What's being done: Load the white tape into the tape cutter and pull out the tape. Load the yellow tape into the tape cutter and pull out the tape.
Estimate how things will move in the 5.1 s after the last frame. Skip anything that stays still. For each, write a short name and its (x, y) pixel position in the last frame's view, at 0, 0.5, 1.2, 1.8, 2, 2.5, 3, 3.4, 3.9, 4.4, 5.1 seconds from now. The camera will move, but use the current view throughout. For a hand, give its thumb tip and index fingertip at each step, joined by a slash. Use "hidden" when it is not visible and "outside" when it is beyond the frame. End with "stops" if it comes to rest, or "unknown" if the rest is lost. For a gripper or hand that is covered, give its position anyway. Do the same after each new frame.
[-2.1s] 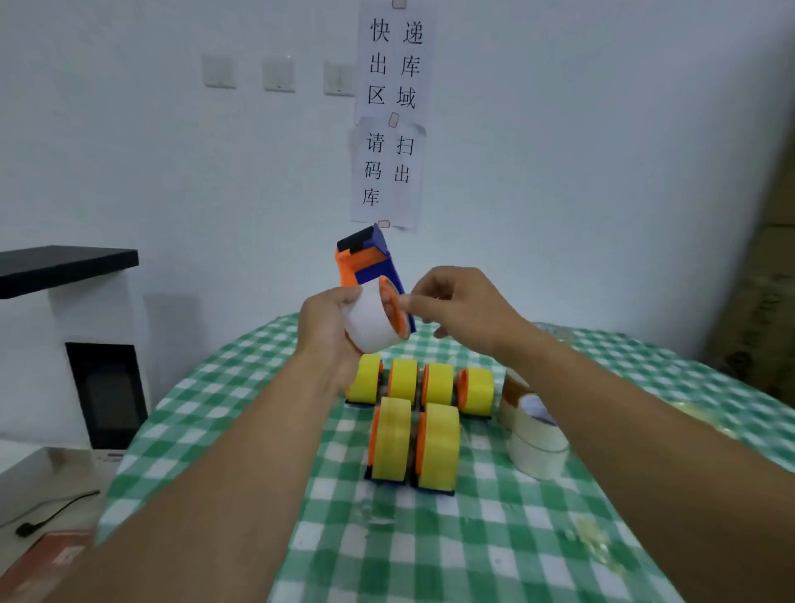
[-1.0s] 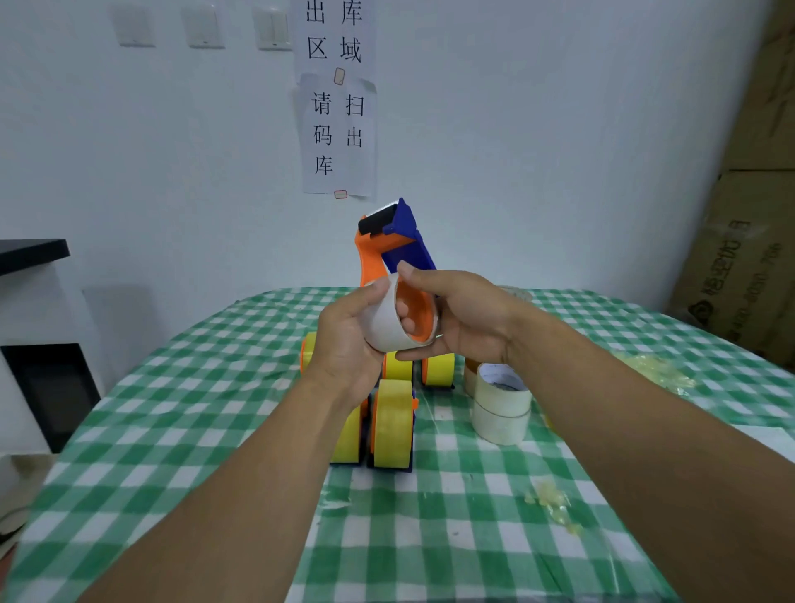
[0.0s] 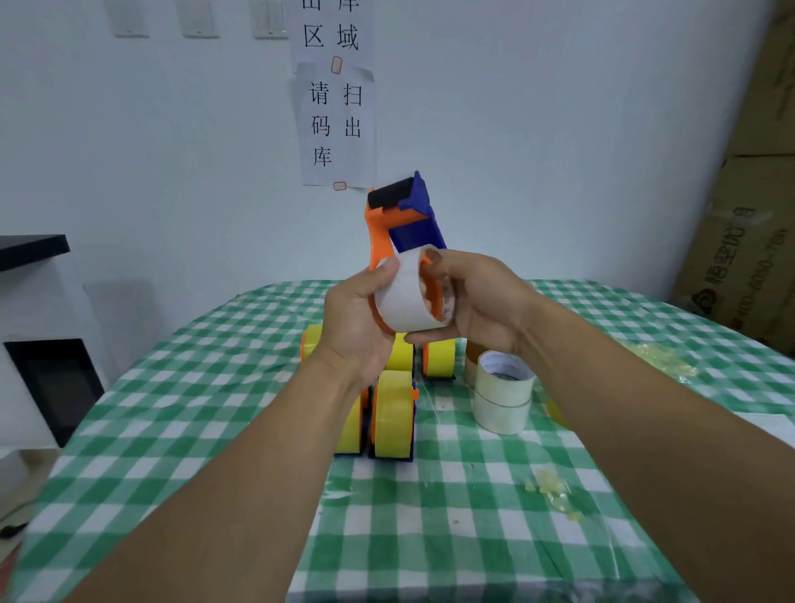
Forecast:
orange and blue tape cutter: (405, 244) (407, 254) (406, 268) (416, 273) (436, 287) (437, 299) (433, 304) (447, 303) (451, 303) (444, 302) (436, 283)
white tape roll: (412, 290) (411, 300) (432, 309) (504, 324) (509, 334) (507, 352) stops
yellow tape roll: (556, 413) (556, 413) (556, 413) (556, 413) (556, 413) (556, 413) (556, 413) (556, 413) (592, 403) (583, 404) (588, 296)
left hand: (399, 265)/(418, 259) (380, 254)/(412, 265) (383, 266)/(412, 283) (399, 269)/(432, 287) (420, 279)/(448, 300) (423, 285)/(452, 309) (421, 291)/(448, 315) (449, 300)/(457, 312) (456, 303)/(462, 313) (446, 304)/(453, 312) (435, 288)/(449, 293)
right hand: (424, 272)/(404, 271) (402, 283)/(404, 283) (427, 304)/(429, 289) (490, 300)/(502, 309) (484, 320)/(506, 317) (467, 343)/(503, 327) (466, 351)/(507, 326) (529, 309)/(540, 319) (567, 381)/(574, 377) (564, 396)/(565, 383) (567, 283)/(579, 272)

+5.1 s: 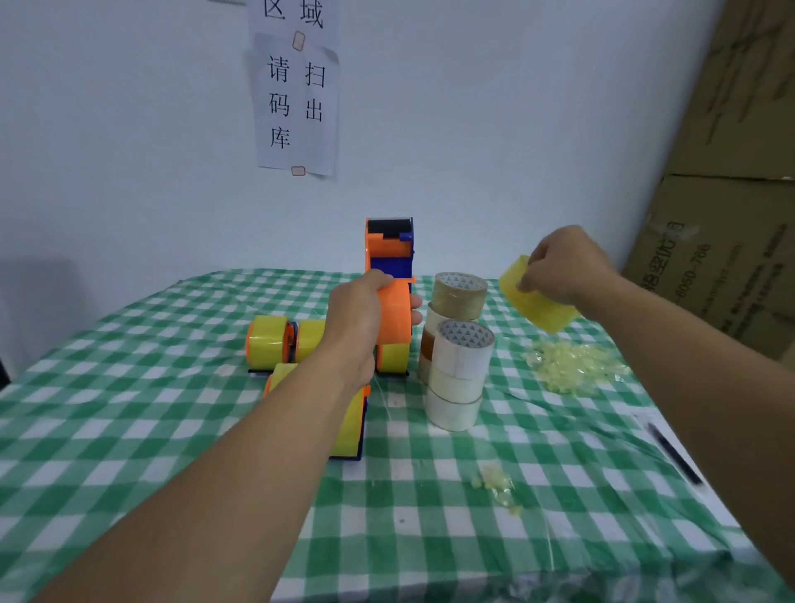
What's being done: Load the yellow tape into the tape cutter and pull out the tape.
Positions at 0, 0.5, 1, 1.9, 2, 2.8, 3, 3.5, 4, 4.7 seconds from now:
orange and blue tape cutter: (391, 276) (367, 232) (356, 214) (363, 216) (367, 216) (348, 213) (350, 207) (354, 213) (367, 228) (379, 231)
yellow tape roll: (539, 295) (438, 233) (391, 224) (381, 243) (381, 244) (362, 243) (367, 238) (359, 243) (361, 252) (370, 259)
left hand: (391, 281)/(404, 287) (368, 235)/(378, 237) (358, 214)/(356, 217) (387, 231)/(389, 234) (390, 236)/(390, 238) (368, 224)/(376, 228) (375, 222)/(383, 224) (369, 229)/(380, 226) (362, 227)/(389, 252) (376, 239)/(399, 254)
right hand: (520, 282)/(532, 271) (431, 222)/(440, 211) (399, 220)/(409, 210) (393, 246)/(397, 231) (389, 246)/(396, 229) (405, 256)/(392, 274) (394, 250)/(369, 262) (387, 257)/(364, 267) (393, 243)/(382, 266) (383, 274)/(377, 239)

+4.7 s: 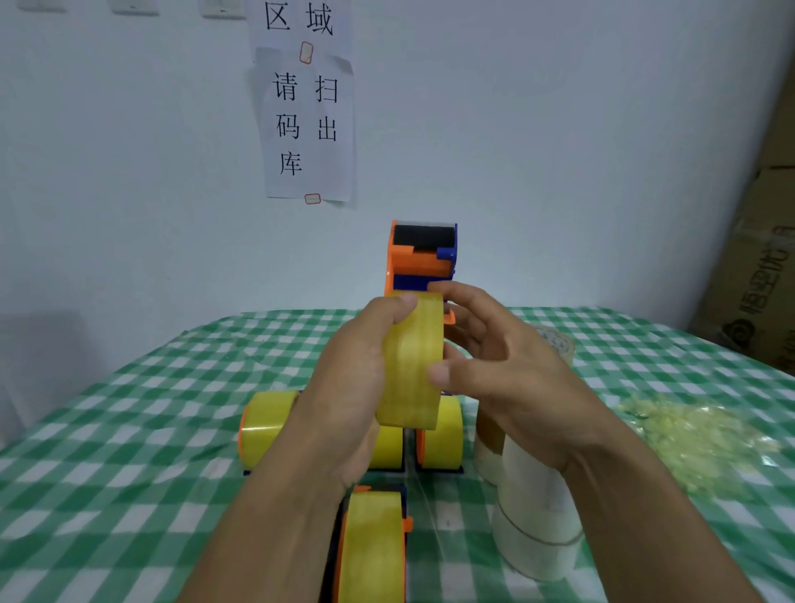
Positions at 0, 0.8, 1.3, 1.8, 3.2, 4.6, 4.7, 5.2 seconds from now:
orange and blue tape cutter: (419, 290) (428, 296) (425, 295) (431, 297) (443, 307) (437, 301) (436, 301) (422, 310)
yellow tape roll: (411, 359) (420, 364) (421, 361) (427, 363) (446, 372) (441, 369) (442, 368) (423, 371)
left hand: (414, 304)/(452, 324) (413, 328)/(460, 348) (417, 328)/(452, 340) (418, 328)/(460, 348) (465, 340)/(478, 344) (463, 332)/(479, 349) (464, 331)/(479, 349) (408, 296)/(462, 333)
right hand: (430, 368)/(416, 300) (419, 348)/(415, 323) (431, 340)/(430, 295) (428, 343)/(427, 306) (460, 233)/(460, 249) (451, 201)/(464, 229) (448, 201)/(462, 226) (416, 218)/(435, 233)

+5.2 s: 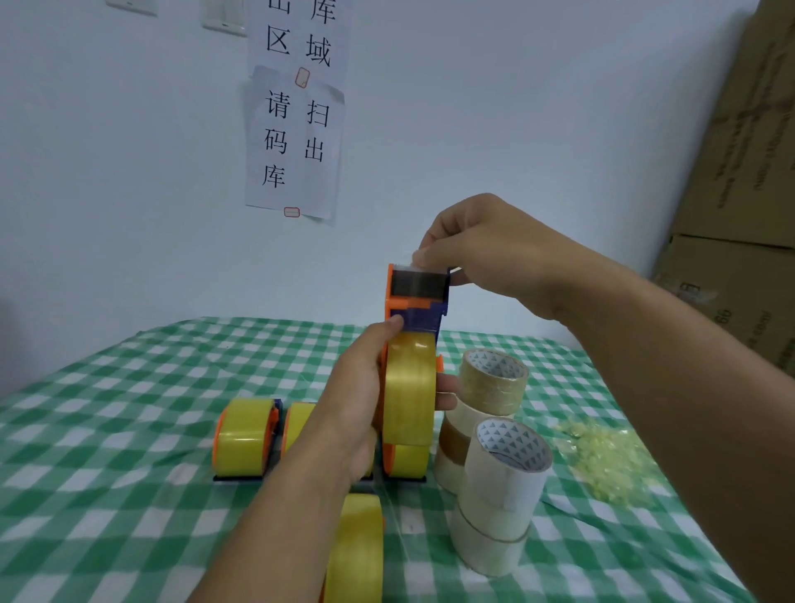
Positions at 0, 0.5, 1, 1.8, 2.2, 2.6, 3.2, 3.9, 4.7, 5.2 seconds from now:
orange and blue tape cutter: (412, 333) (399, 336) (404, 336) (402, 336) (414, 338) (421, 341) (430, 343) (435, 327) (441, 345) (439, 393)
yellow tape roll: (410, 387) (397, 389) (401, 389) (396, 391) (407, 391) (413, 394) (425, 393) (442, 383) (436, 411) (434, 474)
left hand: (403, 321)/(444, 356) (397, 323)/(431, 360) (397, 324)/(435, 357) (420, 329)/(428, 367) (438, 344)/(441, 367) (448, 354)/(446, 372) (406, 341)/(446, 361) (420, 363)/(405, 311) (408, 393)/(430, 351) (406, 446)/(433, 397)
right hand: (416, 256)/(430, 270) (404, 261)/(423, 275) (405, 251)/(429, 267) (392, 250)/(413, 262) (425, 245)/(438, 258) (435, 233)/(448, 248) (444, 228)/(454, 243) (436, 199)/(445, 219) (441, 223)/(451, 240) (448, 262)/(466, 281)

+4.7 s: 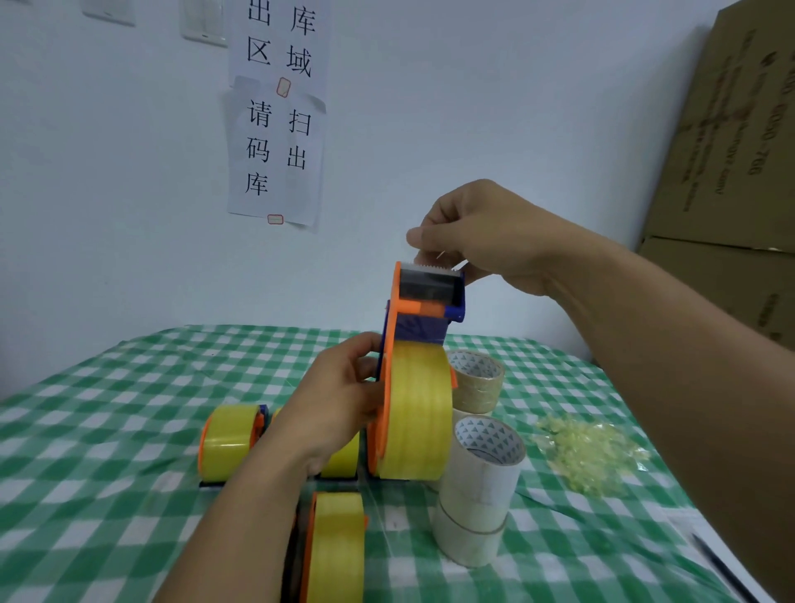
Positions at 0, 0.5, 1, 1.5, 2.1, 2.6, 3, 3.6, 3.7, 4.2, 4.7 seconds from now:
orange and blue tape cutter: (417, 347) (420, 398) (403, 425) (374, 417) (271, 435) (138, 481) (120, 576) (156, 591) (163, 588) (172, 584) (159, 594)
yellow tape roll: (414, 410) (414, 474) (400, 511) (372, 503) (275, 521) (137, 538) (113, 576) (157, 575) (163, 574) (174, 570) (160, 578)
small strip of clear tape: hidden hidden hidden hidden (356, 349) (326, 375) (286, 389) (290, 395) (291, 395) (288, 407) (284, 410)
left hand: (387, 394)/(407, 353) (384, 443)/(409, 397) (366, 478)/(396, 420) (347, 470)/(366, 415) (239, 513)/(272, 454) (106, 560)/(140, 530) outside outside outside/(144, 594) outside/(142, 597) outside
right hand: (413, 233)/(424, 248) (418, 270)/(434, 288) (399, 315)/(400, 324) (378, 318)/(383, 320) (337, 346)/(334, 346) (302, 362)/(300, 370) (251, 377)/(255, 383) (260, 379)/(262, 387) (260, 381)/(264, 389) (259, 391)/(264, 399) (255, 398)/(261, 405)

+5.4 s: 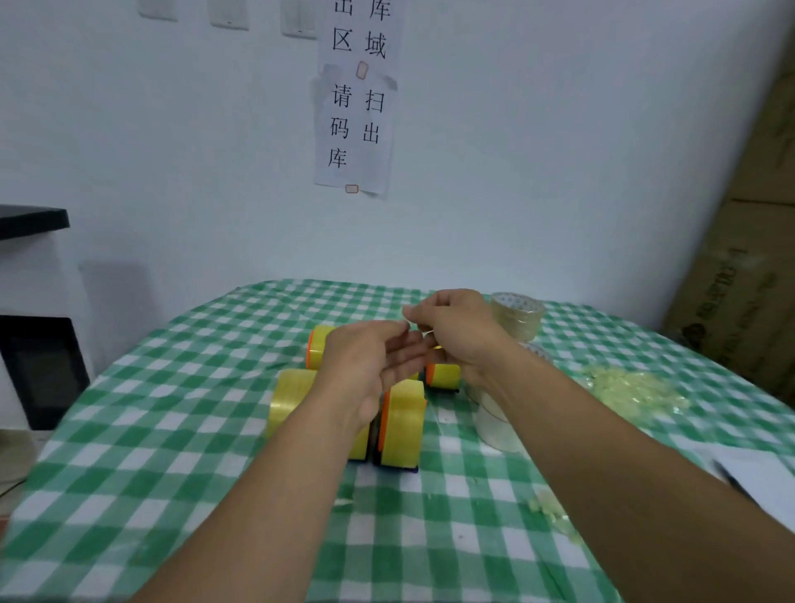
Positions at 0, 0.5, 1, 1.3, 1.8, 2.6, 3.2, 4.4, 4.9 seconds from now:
small strip of clear tape: (420, 331) (451, 336) (446, 346) (435, 354) (441, 350) (438, 352) (443, 351) (439, 347) (451, 346)
left hand: (405, 329)/(412, 333) (439, 331)/(447, 336) (426, 338)/(434, 343) (426, 349)/(430, 355) (433, 344)/(433, 354) (433, 355)/(434, 358) (433, 354)/(443, 360) (440, 355)/(441, 361) (440, 343)/(448, 344)
right hand: (403, 311)/(417, 317) (445, 318)/(445, 323) (457, 360)/(436, 341) (445, 354)/(438, 352) (437, 350)/(439, 349) (442, 350)/(443, 349) (439, 347)/(445, 340) (437, 341)/(444, 348) (444, 337)/(443, 338)

